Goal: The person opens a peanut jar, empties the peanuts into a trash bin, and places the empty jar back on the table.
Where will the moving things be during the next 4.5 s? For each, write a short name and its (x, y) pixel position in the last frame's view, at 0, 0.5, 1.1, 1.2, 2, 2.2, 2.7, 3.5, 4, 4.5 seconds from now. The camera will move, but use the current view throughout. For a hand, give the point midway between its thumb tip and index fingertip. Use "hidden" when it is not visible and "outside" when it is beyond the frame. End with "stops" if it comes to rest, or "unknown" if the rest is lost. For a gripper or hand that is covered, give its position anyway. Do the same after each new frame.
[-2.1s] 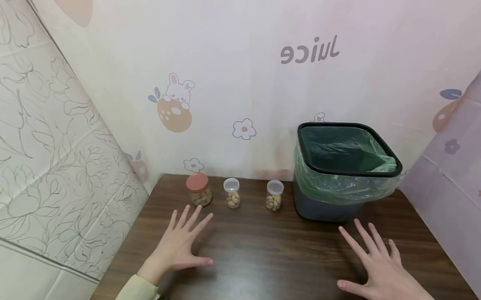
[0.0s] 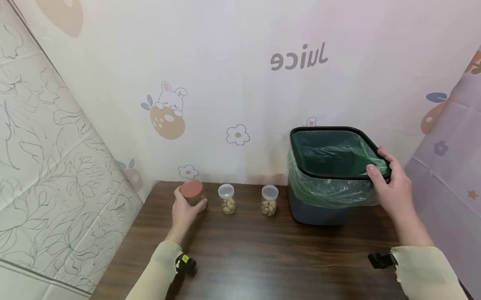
large clear peanut jar: (195, 201) (193, 202) (189, 205) (190, 206) (223, 231) (231, 235) (243, 241) (249, 245) stops
reddish-brown jar lid: (192, 189) (190, 190) (187, 192) (188, 193) (227, 220) (236, 224) (252, 236) (258, 239) stops
left hand: (199, 194) (200, 195) (197, 196) (198, 197) (237, 225) (245, 230) (259, 240) (264, 244) stops
right hand: (385, 158) (385, 158) (386, 158) (386, 158) (387, 159) (388, 159) (392, 168) (272, 230) (263, 232) (262, 233)

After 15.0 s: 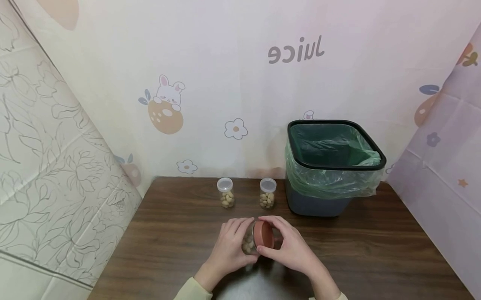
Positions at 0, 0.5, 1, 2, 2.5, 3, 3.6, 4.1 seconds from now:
right hand: (264, 234) (265, 236) (266, 230) (272, 224) (270, 226) (268, 227) (267, 228) (266, 232)

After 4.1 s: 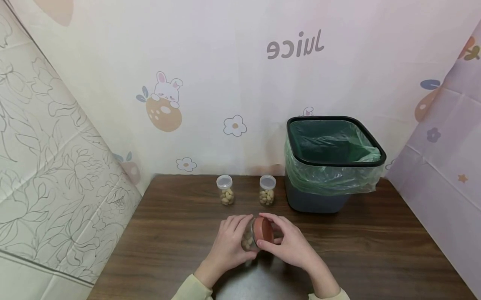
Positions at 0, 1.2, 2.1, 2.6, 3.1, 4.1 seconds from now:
reddish-brown jar lid: (264, 231) (264, 234) (267, 233) (294, 223) (309, 224) (314, 228)
right hand: (266, 229) (267, 237) (272, 236) (297, 225) (313, 224) (316, 229)

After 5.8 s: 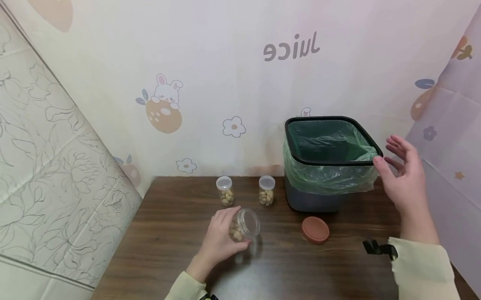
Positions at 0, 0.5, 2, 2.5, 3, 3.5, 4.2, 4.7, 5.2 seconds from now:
large clear peanut jar: (244, 226) (242, 224) (274, 130) (288, 125) (297, 123) (301, 124) (319, 128) stops
left hand: (252, 227) (250, 225) (282, 127) (294, 118) (303, 118) (308, 115) (330, 121) (329, 122) (332, 125)
right hand: (393, 147) (379, 143) (377, 146) stops

